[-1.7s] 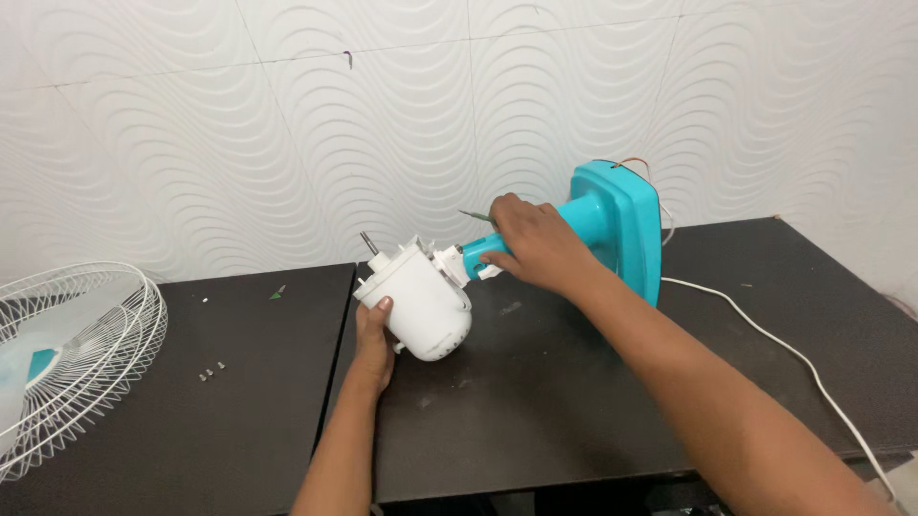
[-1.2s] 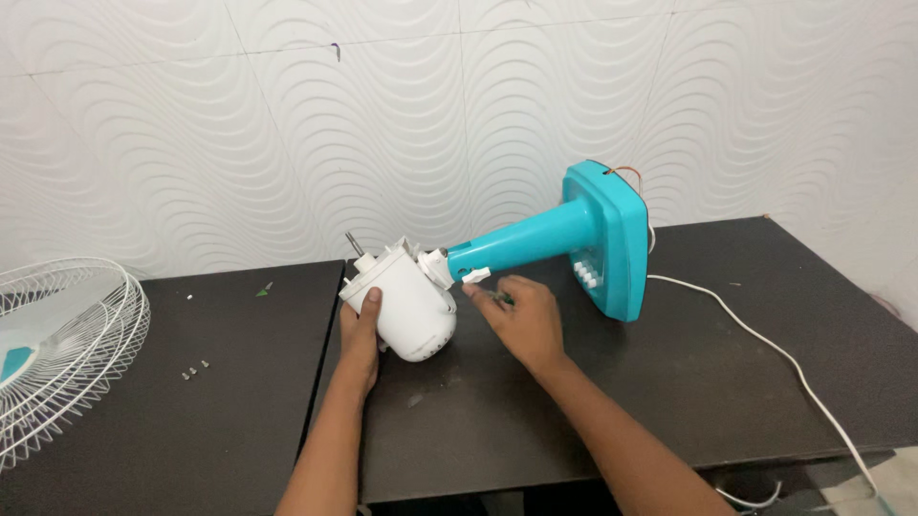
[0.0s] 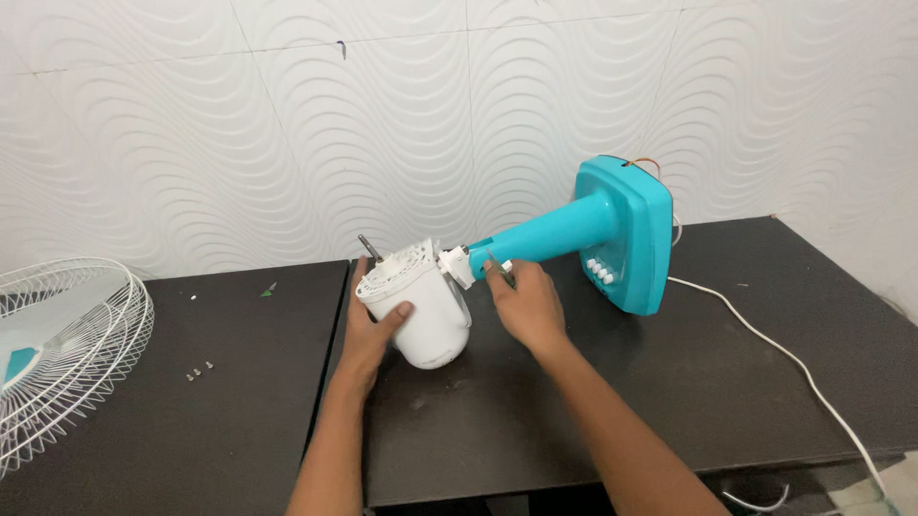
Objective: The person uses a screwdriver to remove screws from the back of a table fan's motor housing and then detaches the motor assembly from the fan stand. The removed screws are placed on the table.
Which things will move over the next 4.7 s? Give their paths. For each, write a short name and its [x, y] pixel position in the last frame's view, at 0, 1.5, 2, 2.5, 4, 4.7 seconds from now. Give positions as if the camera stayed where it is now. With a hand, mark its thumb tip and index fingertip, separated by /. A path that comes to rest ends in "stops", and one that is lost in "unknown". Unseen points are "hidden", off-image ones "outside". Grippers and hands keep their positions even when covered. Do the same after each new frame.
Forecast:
teal table fan stand with white motor: [539, 238] [538, 246] [544, 246] [522, 241] [549, 260] [541, 261]
green-handled screwdriver: hidden [485, 269] [484, 269] [506, 274] [483, 264] [493, 274]
white wing knob bolt: [503, 267] [503, 267] [503, 267] [503, 267] [503, 267] [469, 314]
left hand: [409, 300]/[361, 260] [470, 299]/[460, 278] [473, 304]/[467, 273] [470, 298]/[453, 279] [464, 313]/[465, 278] [471, 287]/[485, 256]
right hand: [487, 264]/[501, 279] [470, 282]/[499, 273] [482, 288]/[493, 265] [486, 286]/[502, 273] [459, 283]/[496, 279] [472, 285]/[495, 274]

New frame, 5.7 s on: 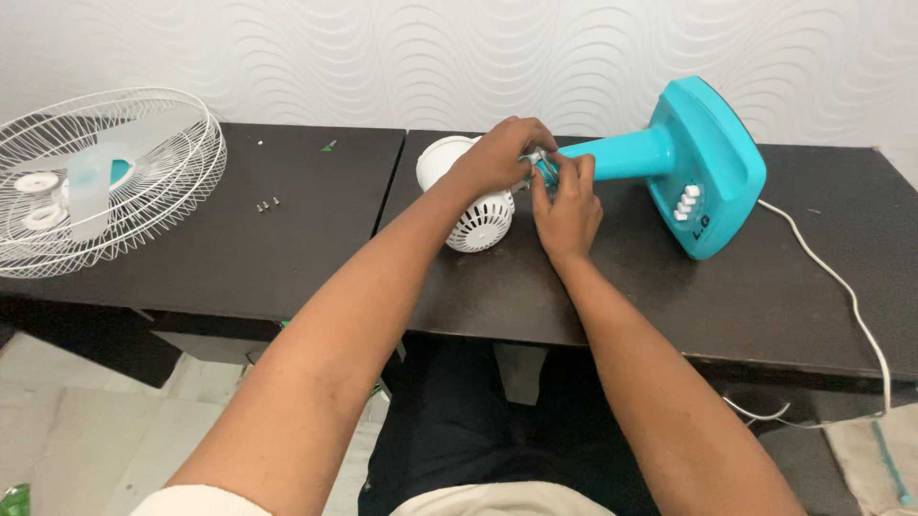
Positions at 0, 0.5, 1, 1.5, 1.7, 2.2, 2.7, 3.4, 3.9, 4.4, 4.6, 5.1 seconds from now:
green-handled screwdriver: [546, 169] [556, 172] [554, 178] [555, 177] [553, 178] [552, 180] [558, 188] [544, 192] [561, 193] [545, 201] [541, 199] [556, 195]
left hand: [531, 164]/[550, 148] [531, 169]/[552, 153] [542, 166]/[543, 149] [532, 163]/[545, 160] [523, 167]/[542, 157] [521, 170]/[541, 154] [532, 173]/[515, 170] [530, 167]/[530, 153] [527, 162]/[519, 164] [525, 156]/[521, 153] [524, 165]/[535, 146] [538, 163]/[517, 157]

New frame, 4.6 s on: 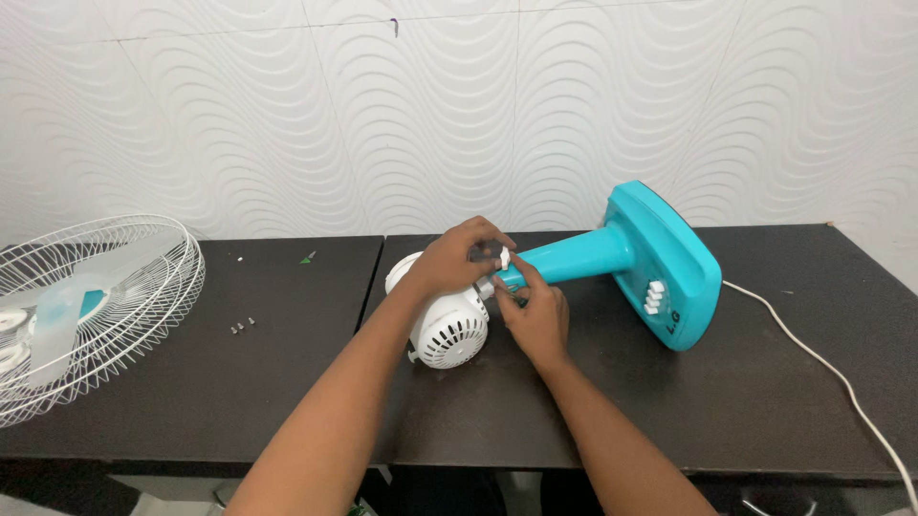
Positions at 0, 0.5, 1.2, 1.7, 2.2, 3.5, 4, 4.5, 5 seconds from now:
teal table fan stand with white motor: [564, 259] [564, 258] [564, 259] [562, 257] [562, 259] [561, 258] [559, 262] [532, 264] [532, 264]
green-handled screwdriver: [516, 295] [531, 291] [519, 294] [532, 288] [515, 297] [528, 286] [531, 285] [389, 264] [332, 326]
white wing knob bolt: [505, 258] [505, 257] [505, 257] [507, 255] [501, 256] [503, 255] [497, 239] [363, 266] [228, 326]
left hand: [496, 264]/[505, 245] [510, 261]/[490, 255] [498, 263]/[492, 255] [502, 262]/[496, 251] [494, 260]/[502, 241] [498, 263]/[499, 250] [491, 248]/[495, 234] [369, 276]/[365, 265] [229, 337]/[222, 329]
right hand: [499, 280]/[513, 254] [515, 271]/[521, 264] [501, 280]/[510, 251] [518, 269]/[524, 262] [501, 283]/[507, 251] [509, 267]/[514, 256] [512, 263]/[512, 257] [369, 270]/[369, 246] [317, 333]/[312, 306]

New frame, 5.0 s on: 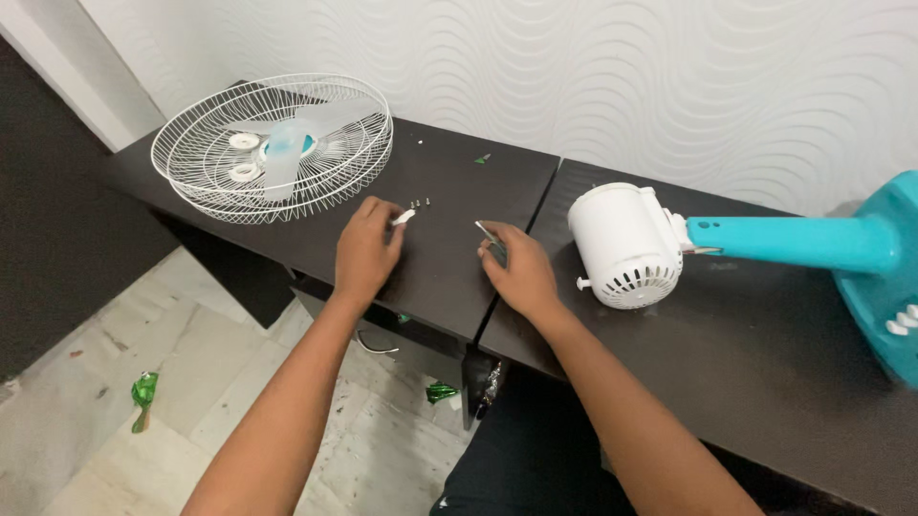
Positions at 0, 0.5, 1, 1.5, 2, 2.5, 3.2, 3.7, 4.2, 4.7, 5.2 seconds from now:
teal table fan stand with white motor: [767, 239] [767, 239] [767, 246] [768, 228] [744, 214] [744, 213] [745, 207] [741, 208] [742, 206] stops
green-handled screwdriver: [495, 244] [500, 261] [765, 231] [748, 268] [697, 284] [701, 276] [679, 238] [671, 239] hidden hidden hidden
white wing knob bolt: [404, 216] [380, 235] [374, 252] stops
left hand: [401, 227]/[397, 218] [397, 240]/[388, 227] [672, 261]/[672, 207] [674, 267]/[674, 220] [656, 262]/[647, 217] [664, 263]/[648, 217] [656, 254]/[647, 215] [657, 260]/[648, 216] [651, 249]/[647, 216] [650, 256]/[645, 217] [658, 260]/[649, 214]
right hand: [481, 247]/[480, 220] [480, 267]/[479, 249] [757, 241]/[741, 221] [728, 255]/[734, 249] [687, 273]/[689, 255] [692, 268]/[692, 253] [674, 239]/[689, 255] [689, 256]/[695, 253] [682, 254]/[689, 249] [670, 254]/[683, 246] [674, 246]/[682, 245]

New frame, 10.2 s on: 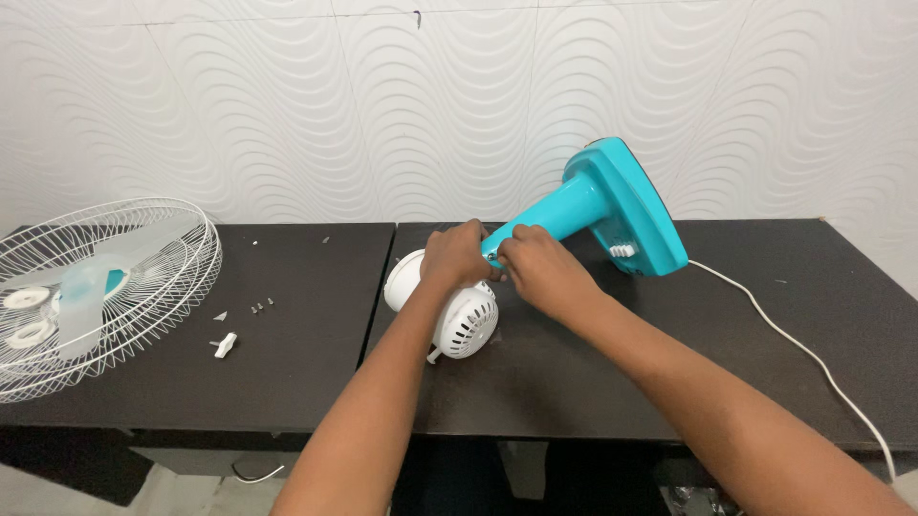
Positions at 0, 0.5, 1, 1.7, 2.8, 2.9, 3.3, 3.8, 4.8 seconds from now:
right hand: [511, 266]/[506, 260] [509, 266]/[513, 255] [507, 264]/[513, 251] [510, 269]/[501, 252] [508, 268]/[511, 258] [514, 268]/[514, 261] [505, 271]/[513, 259] [514, 264]/[515, 255] [504, 240]/[483, 236]

